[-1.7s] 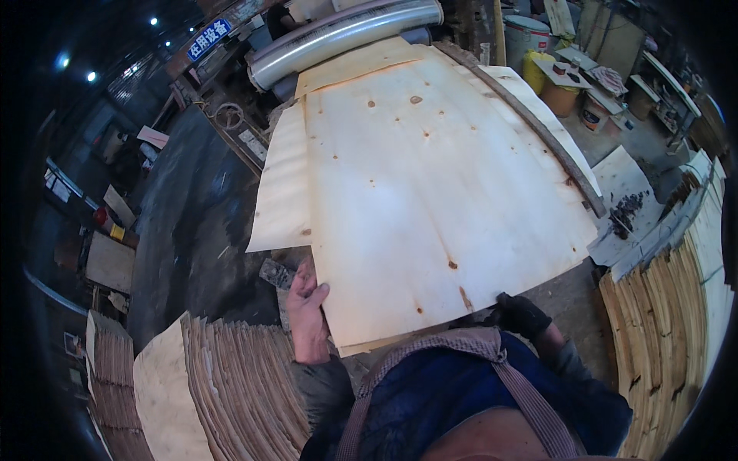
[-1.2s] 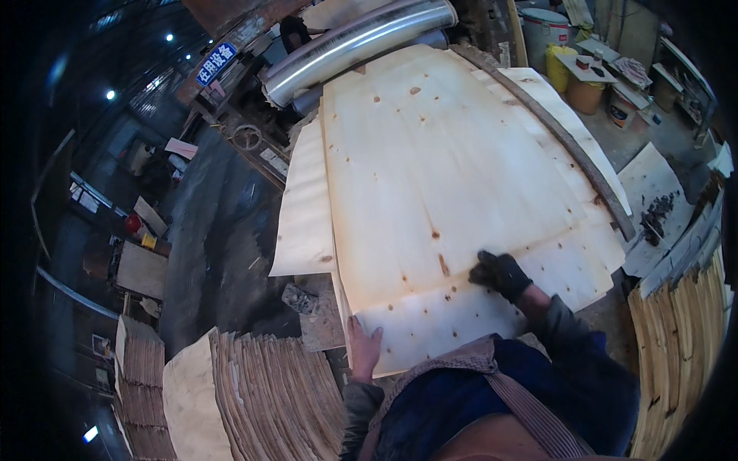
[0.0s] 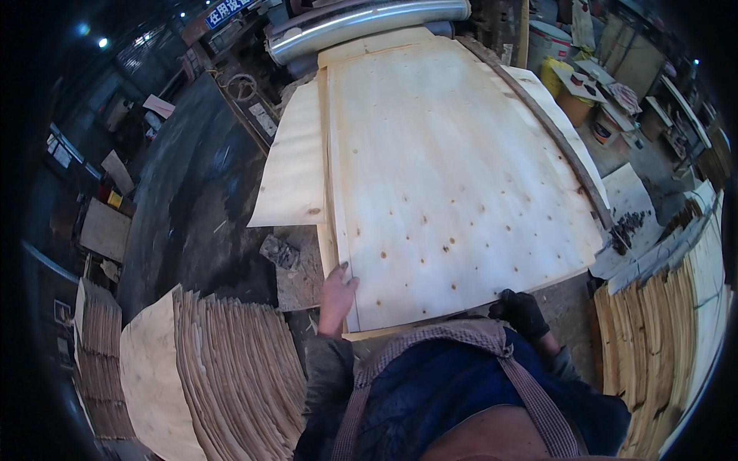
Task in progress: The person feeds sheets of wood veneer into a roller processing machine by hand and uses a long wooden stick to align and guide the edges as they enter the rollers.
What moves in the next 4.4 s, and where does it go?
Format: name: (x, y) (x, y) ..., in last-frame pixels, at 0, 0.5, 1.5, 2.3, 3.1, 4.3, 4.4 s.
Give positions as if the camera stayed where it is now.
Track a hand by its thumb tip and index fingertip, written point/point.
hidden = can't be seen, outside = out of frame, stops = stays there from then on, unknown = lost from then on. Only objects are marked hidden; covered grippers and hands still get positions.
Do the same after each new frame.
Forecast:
veneer sheet with many small knots: (444, 173) (445, 117) (399, 43) hidden hidden hidden hidden
pale veneer sheet with orange knots: hidden (449, 267) (450, 177) (440, 96) (400, 42) hidden hidden
veneer sheet with a large dark knot: hidden hidden hidden (440, 241) (449, 179) (388, 57) (388, 57)
left hand: (355, 281)/(347, 265) (366, 286)/(340, 271) (342, 267)/(330, 237) (357, 292)/(333, 274) (333, 272)/(324, 238) (341, 285)/(328, 272) (340, 282)/(331, 269)
right hand: (499, 304)/(497, 306) (472, 203)/(466, 204) (506, 293)/(497, 301) (452, 159)/(447, 160) (504, 303)/(497, 310) (476, 292)/(463, 288) (487, 301)/(474, 301)

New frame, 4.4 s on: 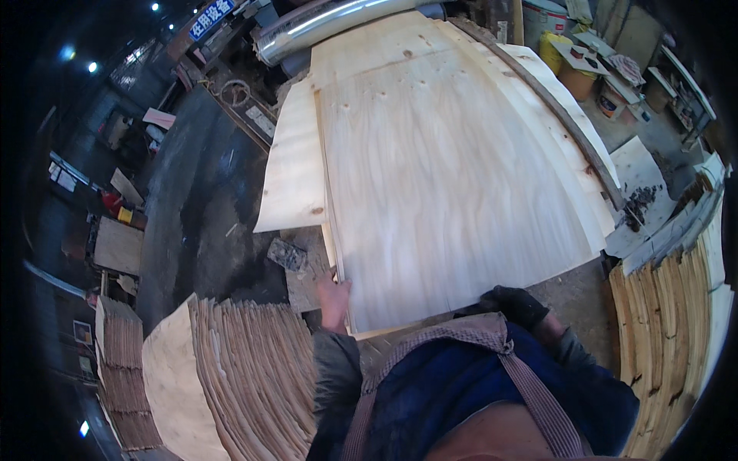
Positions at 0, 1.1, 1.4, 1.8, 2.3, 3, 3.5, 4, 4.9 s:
greyish grained veneer sheet: (444, 184) (432, 78) (407, 36) (407, 36) hidden hidden hidden hidden hidden
smooth white veneer sheet: hidden (444, 237) (460, 190) (459, 177) (453, 137) (414, 57) (414, 57) hidden hidden
veneer sheet with a long brown streak: hidden hidden hidden hidden (452, 286) (463, 183) (449, 180) (454, 133) (408, 22)
pale veneer sheet with a reddish mark: hidden hidden hidden hidden hidden hidden hidden (448, 294) (464, 178)
left hand: (348, 279)/(339, 267) (371, 286)/(349, 272) (366, 284)/(350, 265) (350, 276)/(334, 250) (341, 267)/(324, 254) (360, 279)/(341, 264) (339, 264)/(331, 241) (350, 268)/(340, 254) (351, 271)/(342, 246)
right hand: (497, 292)/(484, 293) (453, 146)/(447, 148) (463, 226)/(452, 219) (510, 283)/(498, 290) (492, 235)/(486, 240) (464, 230)/(452, 227) (516, 286)/(505, 293) (513, 251)/(513, 250) (484, 283)/(471, 284)

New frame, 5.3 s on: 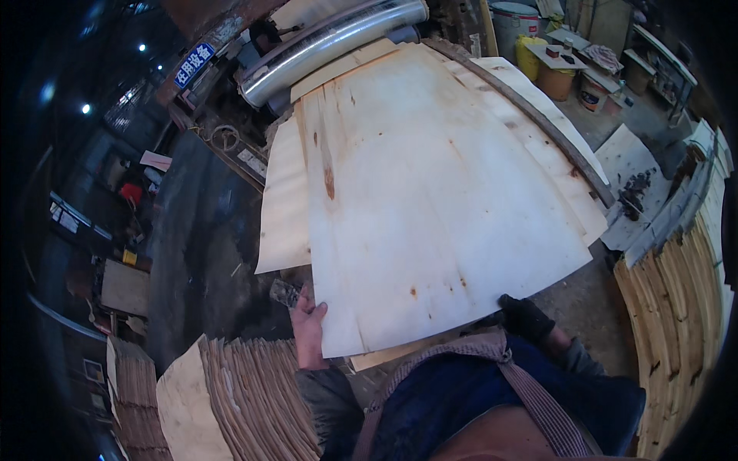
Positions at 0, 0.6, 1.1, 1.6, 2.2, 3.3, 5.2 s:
pale veneer sheet with a reddish mark: (427, 196) (408, 115) (353, 74) (353, 74) hidden hidden hidden
veneer sheet with brown smudges: hidden (433, 257) (430, 206) (424, 191) (390, 125) hidden hidden
greyish veneer sheet with a dark split: hidden hidden hidden hidden (429, 257) (418, 176) hidden
tan veneer sheet: hidden hidden hidden hidden hidden (437, 313) (403, 123)
left hand: (327, 306)/(314, 286) (363, 313)/(337, 300) (351, 311)/(338, 286) (331, 320)/(316, 296) (358, 325)/(332, 315) (346, 319)/(332, 307) (363, 325)/(335, 314)
right hand: (499, 302)/(496, 305) (440, 178)/(437, 179) (468, 288)/(456, 289) (494, 295)/(490, 296) (435, 175)/(426, 176) (484, 261)/(480, 272) (432, 179)/(425, 181)

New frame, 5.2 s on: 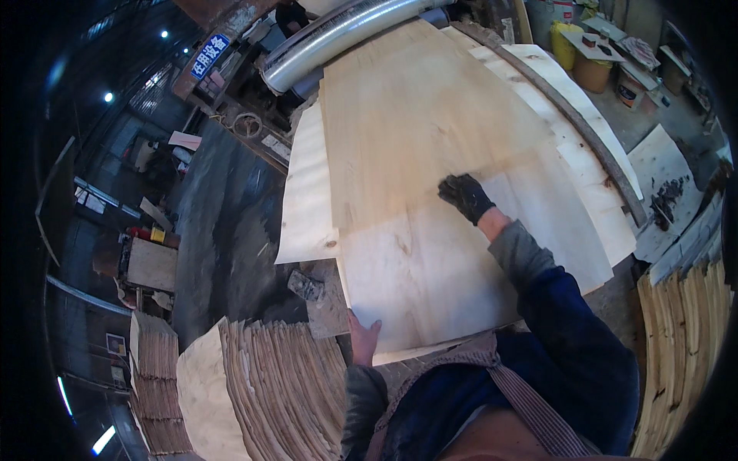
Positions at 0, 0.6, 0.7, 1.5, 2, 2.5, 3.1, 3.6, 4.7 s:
tan veneer sheet: (421, 121) (358, 74) (358, 74) hidden hidden hidden hidden hidden hidden
veneer sheet with wavy grain: (444, 265) (439, 210) (441, 209) (425, 134) (439, 186) (438, 187) (441, 183) (442, 182) (482, 190)
left hand: (377, 322)/(350, 309) (352, 319)/(341, 294) (340, 318)/(330, 291) (368, 318)/(351, 309) (352, 310)/(357, 306) (365, 311)/(358, 307) (373, 306)/(369, 304) (373, 308)/(358, 302) (502, 298)/(506, 274)
right hand: (455, 177)/(447, 178) (498, 318)/(486, 322) (508, 320)/(498, 325) (471, 199)/(465, 209) (512, 306)/(510, 310) (536, 301)/(523, 306) (540, 291)/(532, 302) (542, 297)/(534, 308) (562, 391)/(559, 379)

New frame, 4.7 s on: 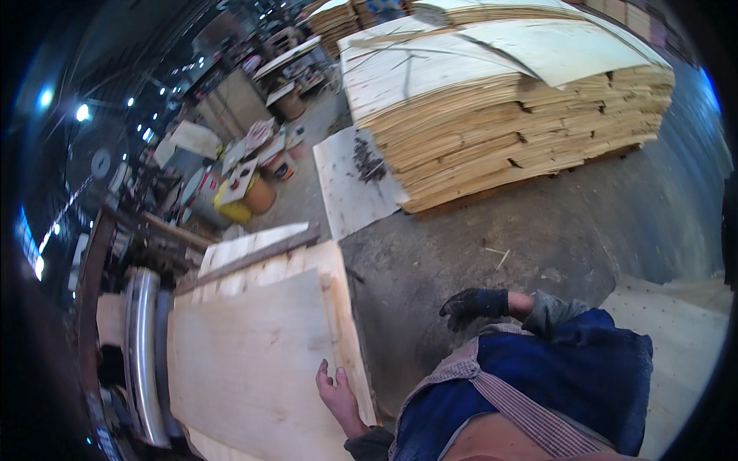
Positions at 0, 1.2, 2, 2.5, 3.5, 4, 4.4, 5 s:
bunch of pale veneer sheets: (548, 46) (540, 14) (534, 18) (545, 20) (558, 32) (599, 61) (618, 85) (623, 87)
left hand: (339, 371)/(323, 363) (490, 114)/(487, 109) (507, 51)/(510, 58) (491, 26)/(497, 34) (494, 43)/(492, 48) (491, 56)/(479, 53) (531, 99)/(516, 95) (579, 104)/(570, 102)
right hand: (455, 311)/(444, 315) (557, 61)/(555, 61) (550, 62)/(547, 63) (552, 48)/(546, 51) (533, 44)/(530, 47) (659, 130)/(650, 130) (674, 166)/(668, 168) (671, 154)/(667, 155)

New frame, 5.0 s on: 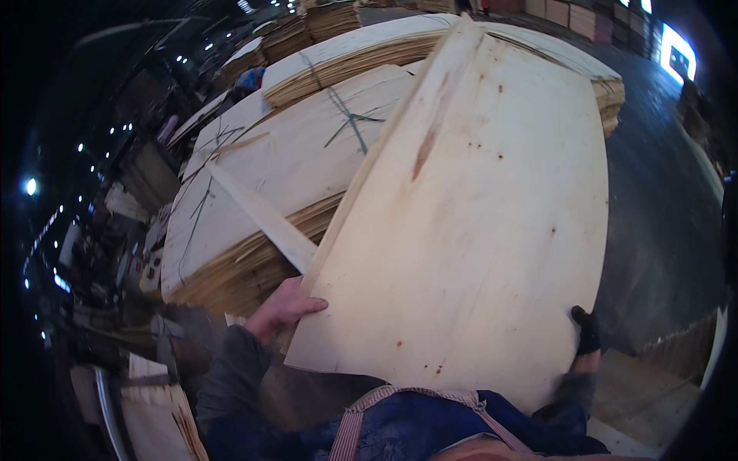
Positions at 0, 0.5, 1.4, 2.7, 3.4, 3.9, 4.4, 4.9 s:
long wooden stick: hidden hidden hidden (124, 316) hidden hidden hidden (53, 341)
bunch of pale veneer sheets: (473, 213) (422, 266) (227, 360) (205, 415) stops
left hand: (325, 306)/(328, 287) (288, 415)/(286, 387) outside (147, 303)/(159, 290) (63, 366)/(63, 352) (71, 362)/(70, 350) unknown
right hand: (578, 307)/(572, 301) (574, 325)/(577, 299) (310, 248)/(305, 242) (218, 310)/(209, 293) (92, 374)/(100, 372) (102, 363)/(106, 358) (58, 347)/(63, 349) (104, 334)/(106, 330)

